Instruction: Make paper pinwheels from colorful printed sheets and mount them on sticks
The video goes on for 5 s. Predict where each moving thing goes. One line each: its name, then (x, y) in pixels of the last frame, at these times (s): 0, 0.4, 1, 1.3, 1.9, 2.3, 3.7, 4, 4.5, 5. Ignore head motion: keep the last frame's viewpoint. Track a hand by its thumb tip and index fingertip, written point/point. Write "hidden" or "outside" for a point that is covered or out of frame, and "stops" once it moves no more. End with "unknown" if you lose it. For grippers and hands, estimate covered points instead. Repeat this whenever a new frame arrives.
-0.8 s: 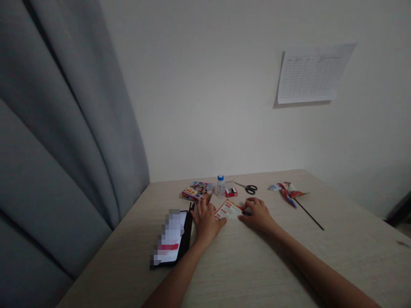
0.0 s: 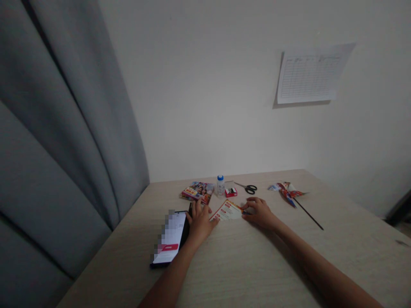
left hand: (215, 220)/(211, 215) (210, 221)/(207, 216) (206, 222)/(204, 215) (205, 222)/(204, 213) (205, 222)/(203, 209) (215, 218)/(213, 210) (214, 219)/(215, 211) (215, 219)/(216, 211) (214, 219)/(216, 210) (215, 215)/(215, 215)
right hand: (244, 216)/(242, 209) (247, 216)/(242, 210) (253, 217)/(242, 210) (253, 216)/(242, 210) (252, 212)/(242, 209) (246, 215)/(242, 208) (246, 214)/(241, 208) (246, 213)/(241, 207) (246, 214)/(242, 209) (247, 209)/(245, 211)

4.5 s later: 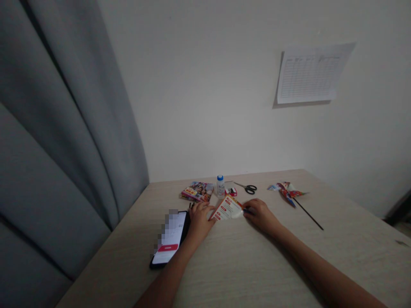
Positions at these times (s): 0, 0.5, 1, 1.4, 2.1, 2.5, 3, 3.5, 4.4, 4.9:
colorful printed square sheet: (229, 210) (229, 211) (231, 214) (232, 219) (231, 220) (231, 220) (231, 219) (232, 221) (229, 213) (229, 217)
black-handled scissors: (247, 187) (247, 187) (247, 187) (247, 187) (247, 187) (247, 187) (247, 187) (250, 192) (255, 198) (254, 201)
left hand: (214, 219)/(216, 210) (215, 215)/(215, 215) (219, 218)/(217, 216) (221, 226)/(218, 215) (226, 231)/(230, 215) (226, 231)/(230, 216) (226, 231)/(230, 215) (226, 233)/(230, 216) (219, 219)/(212, 212) (217, 219)/(213, 214)
right hand: (246, 214)/(242, 209) (247, 209)/(244, 211) (247, 216)/(248, 217) (248, 219)/(245, 215) (246, 222)/(233, 209) (245, 213)/(239, 204) (251, 204)/(250, 195) (255, 204)/(250, 198) (260, 203)/(261, 205) (260, 204)/(261, 205)

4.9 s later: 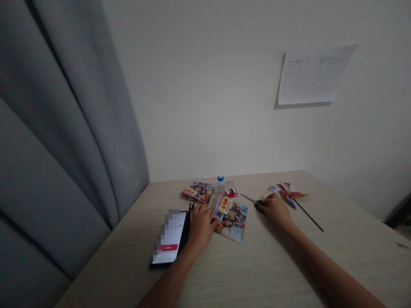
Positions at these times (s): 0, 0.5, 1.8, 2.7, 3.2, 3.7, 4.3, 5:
colorful printed square sheet: (229, 217) (228, 215) (232, 212) (234, 203) (232, 202) (222, 196) stops
black-handled scissors: (254, 202) (252, 200) (248, 202) (251, 198) (251, 196) (250, 198) (244, 207) (244, 222)
left hand: (217, 220)/(213, 214) (211, 214)/(213, 211) (212, 211)/(209, 204) (230, 217)/(229, 218) (226, 217)/(224, 217) (220, 214)/(216, 213) (221, 212)/(218, 210) (225, 211)/(220, 210)
right hand: (260, 205)/(261, 206) (258, 204)/(258, 202) (253, 207)/(250, 202) (254, 202)/(253, 199) (253, 202)/(253, 199) (252, 206)/(249, 196) (244, 214)/(243, 211) (241, 225)/(241, 231)

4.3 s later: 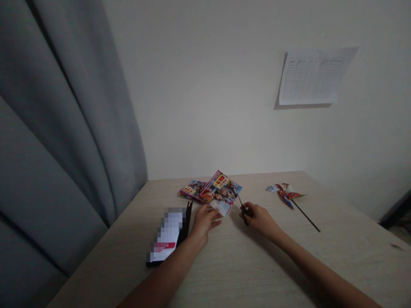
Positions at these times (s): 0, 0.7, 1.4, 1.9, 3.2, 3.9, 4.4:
colorful printed square sheet: (222, 192) (220, 191) (217, 188) (214, 187) stops
black-handled scissors: (242, 206) (242, 220) (238, 225) stops
right hand: (242, 213)/(242, 209) (239, 223)/(239, 230) (236, 230)/(232, 230) stops

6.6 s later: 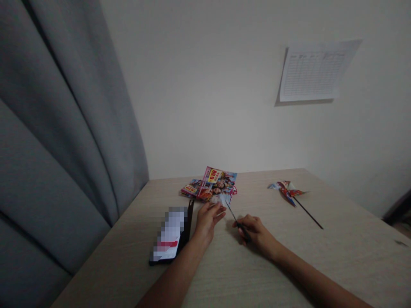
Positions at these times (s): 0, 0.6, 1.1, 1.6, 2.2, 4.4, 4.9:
colorful printed square sheet: (218, 186) (217, 186) (222, 188) (222, 188) (221, 188) (224, 190) (226, 190)

